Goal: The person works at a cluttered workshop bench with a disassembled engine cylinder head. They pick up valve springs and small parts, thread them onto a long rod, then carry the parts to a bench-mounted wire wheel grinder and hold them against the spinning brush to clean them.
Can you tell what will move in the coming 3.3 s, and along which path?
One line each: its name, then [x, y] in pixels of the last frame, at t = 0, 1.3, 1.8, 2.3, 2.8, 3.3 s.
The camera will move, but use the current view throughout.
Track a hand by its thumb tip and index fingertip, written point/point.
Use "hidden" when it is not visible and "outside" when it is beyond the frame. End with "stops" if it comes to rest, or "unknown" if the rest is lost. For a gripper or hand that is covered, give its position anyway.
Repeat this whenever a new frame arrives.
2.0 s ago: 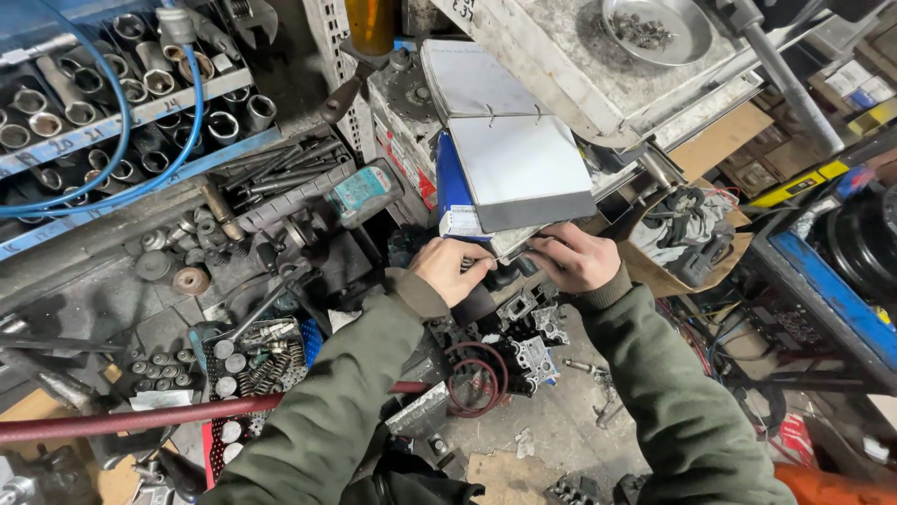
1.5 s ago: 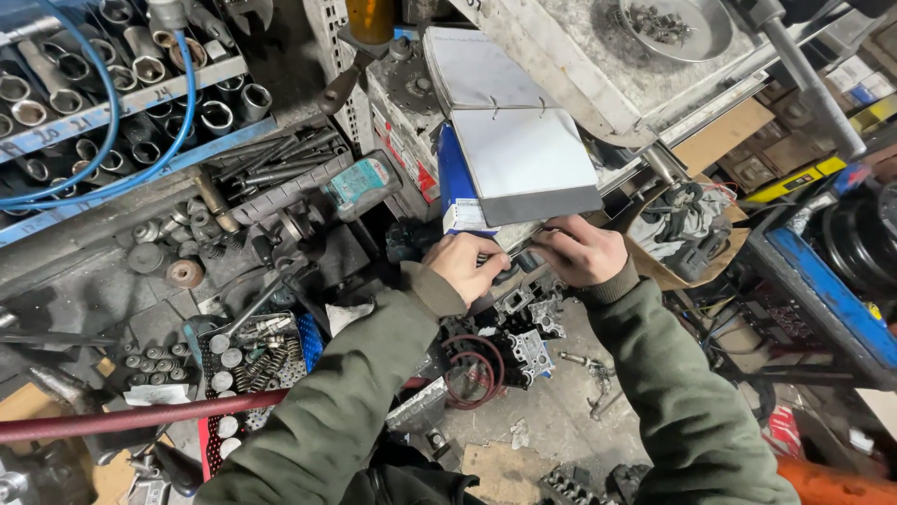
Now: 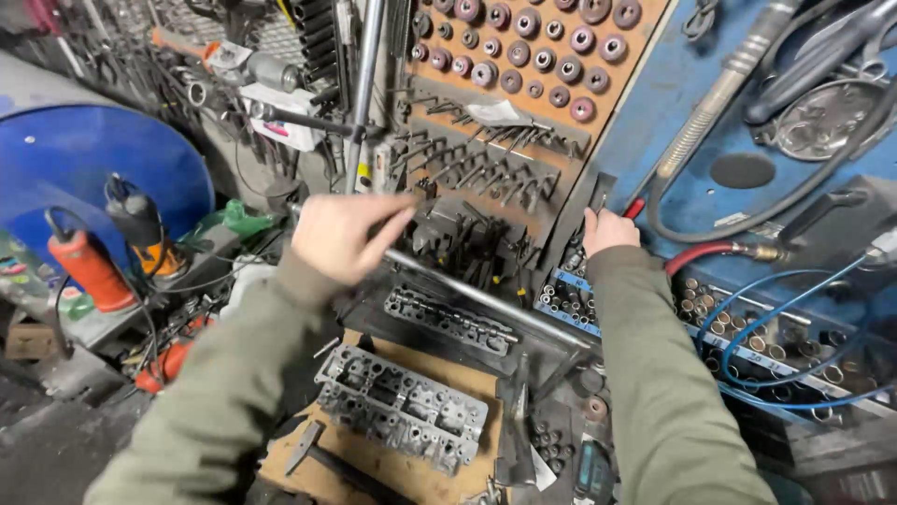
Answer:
thin metal rod: [648, 180] outside outside outside outside outside
left hand: [408, 215]/[413, 201] [518, 435]/[513, 418] outside outside outside outside
right hand: [587, 209]/[601, 219] outside outside outside outside outside

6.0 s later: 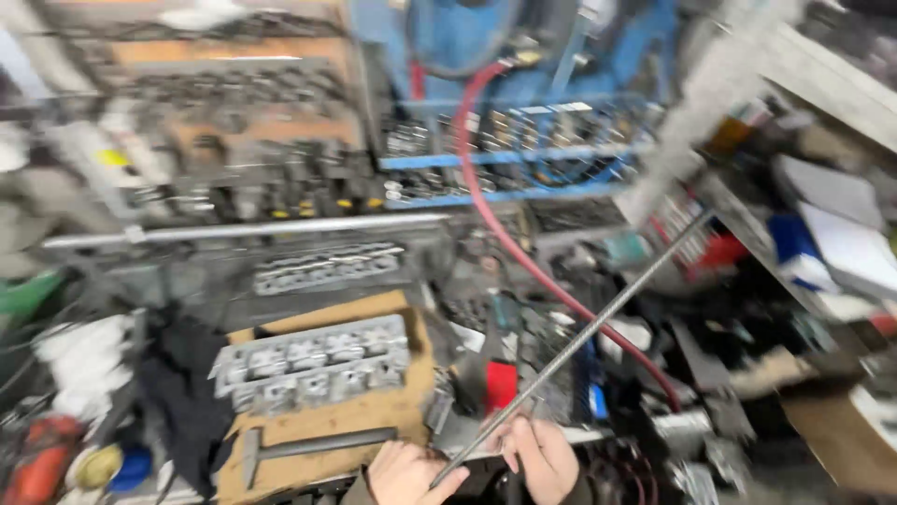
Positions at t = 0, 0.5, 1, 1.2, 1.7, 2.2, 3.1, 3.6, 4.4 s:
long steel rod: [575, 346] [422, 320] [283, 296] [231, 286] [584, 335] [593, 378] [415, 503] [432, 496] [426, 494]
valve spring: hidden hidden hidden hidden hidden hidden [251, 460] [292, 466] [350, 442]
right hand: [524, 413]/[501, 428] [368, 44]/[381, 62] [406, 152]/[422, 134] [376, 368]/[370, 351] [536, 340]/[504, 345] [499, 440]/[497, 450] outside outside outside

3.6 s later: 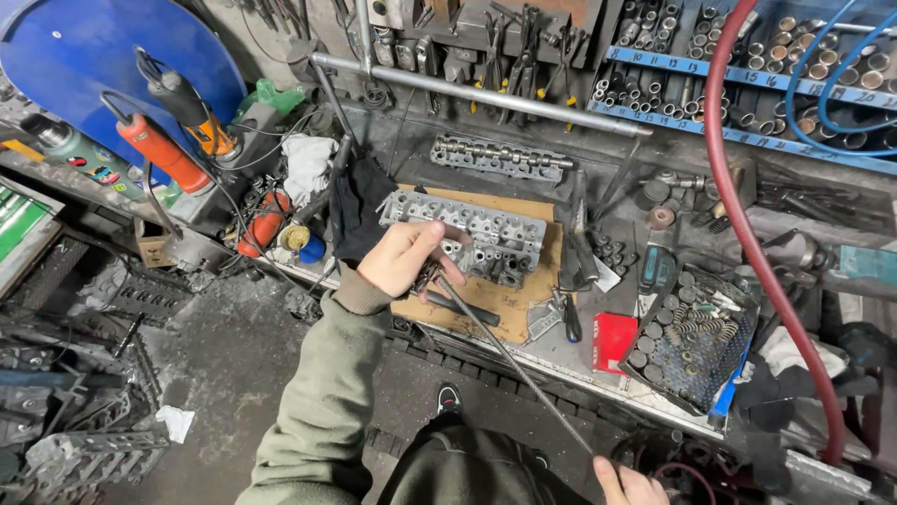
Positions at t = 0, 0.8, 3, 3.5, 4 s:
mate cup with metal straw: [294, 238] [294, 238] [267, 223] [149, 168] [275, 205]
valve spring: [428, 275] [463, 307] hidden hidden hidden
left hand: [439, 224]/[467, 246] [420, 200]/[453, 222] [288, 239]/[262, 213] [144, 183]/[174, 148] [281, 217]/[317, 189]

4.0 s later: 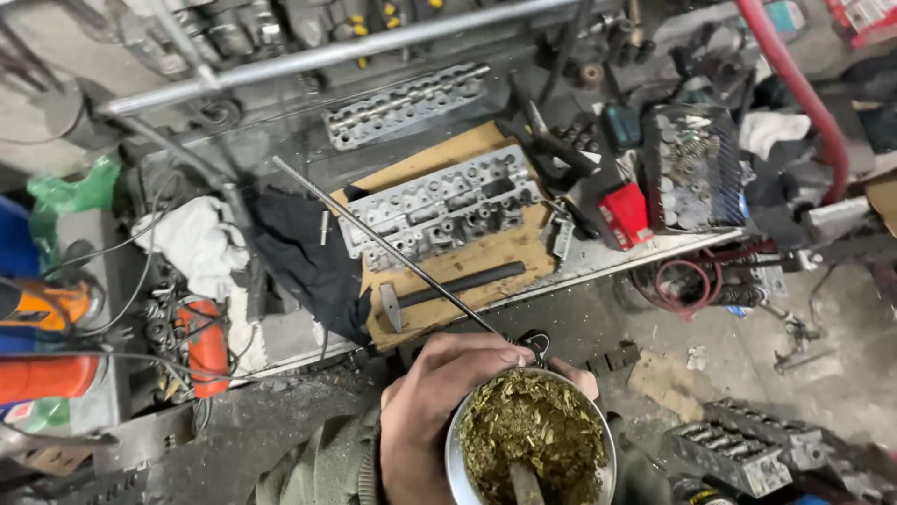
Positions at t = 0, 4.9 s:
left hand: [545, 448]/[500, 349] [701, 183]/[689, 164]

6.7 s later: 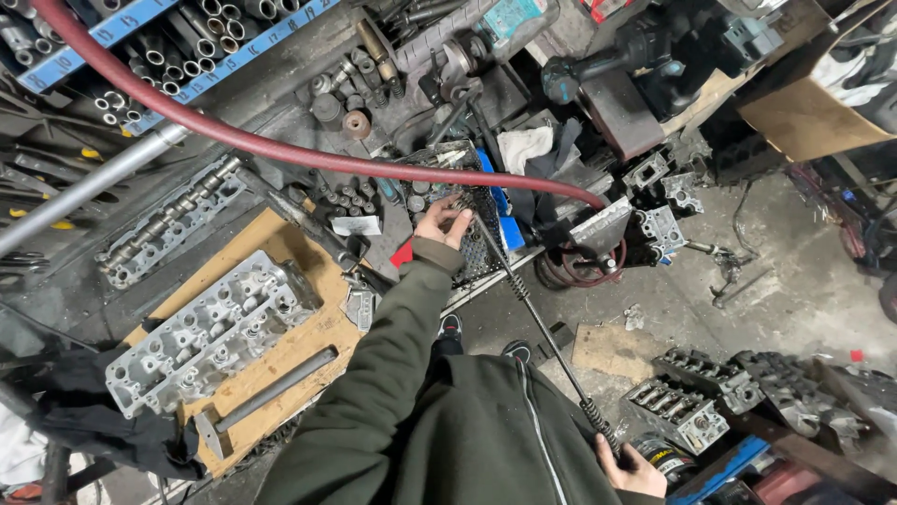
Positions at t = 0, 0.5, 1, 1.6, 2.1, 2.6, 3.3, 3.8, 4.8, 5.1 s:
valve spring: [519, 286] [522, 290] [525, 286] [535, 296] [529, 298] [519, 295] [534, 292] [520, 291] [567, 368] [567, 376]
valve spring: [460, 205] [462, 199] [470, 207] [525, 273] [517, 276] [501, 265] [522, 270] [504, 265] [556, 345] [551, 351]
left hand: [466, 212]/[457, 194] [467, 205]/[450, 191] [479, 216]/[464, 192] [481, 220]/[471, 200] [478, 202]/[475, 177] [470, 219]/[462, 188] [471, 212]/[474, 192] [485, 209]/[487, 203] [443, 251]/[447, 230] [445, 242]/[453, 230]
right hand: [599, 452]/[610, 439] [604, 463]/[601, 442] [601, 460]/[611, 444] [609, 462]/[608, 456] [601, 465]/[607, 452] [602, 447]/[621, 446] [641, 449]/[612, 433] [621, 454]/[603, 431] [614, 444]/[618, 439] [618, 446]/[620, 444]

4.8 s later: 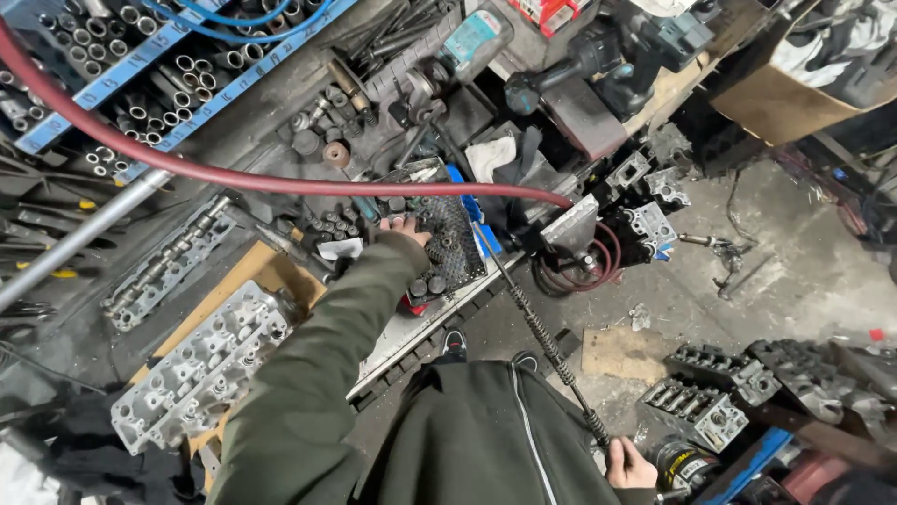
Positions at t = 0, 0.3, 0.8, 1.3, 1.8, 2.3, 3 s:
long steel rod: [542, 337] [541, 347] [540, 344] [543, 333] [560, 338] [531, 340] [506, 339]
valve spring: [594, 424] [602, 429] [608, 426] [609, 425] [619, 423] [597, 422] [589, 416]
valve spring: [563, 370] [564, 378] [569, 378] [573, 376] [585, 372] [558, 373] [546, 372]
valve spring: [549, 348] [546, 354] [548, 355] [555, 351] [568, 347] [541, 352] [526, 352]
valve spring: hidden hidden hidden [454, 226] [501, 246] [503, 302] [471, 297]
left hand: [424, 265]/[428, 245] [427, 257]/[435, 245] [435, 250]/[445, 233] [435, 239]/[442, 212] [440, 242]/[441, 213] [446, 241]/[435, 211] [409, 266]/[400, 236]
right hand: [617, 443]/[621, 437] [621, 444]/[623, 442] [622, 443]/[629, 445] [620, 447]/[617, 440] [628, 442]/[636, 448] [614, 450]/[606, 435] [601, 432]/[607, 430]

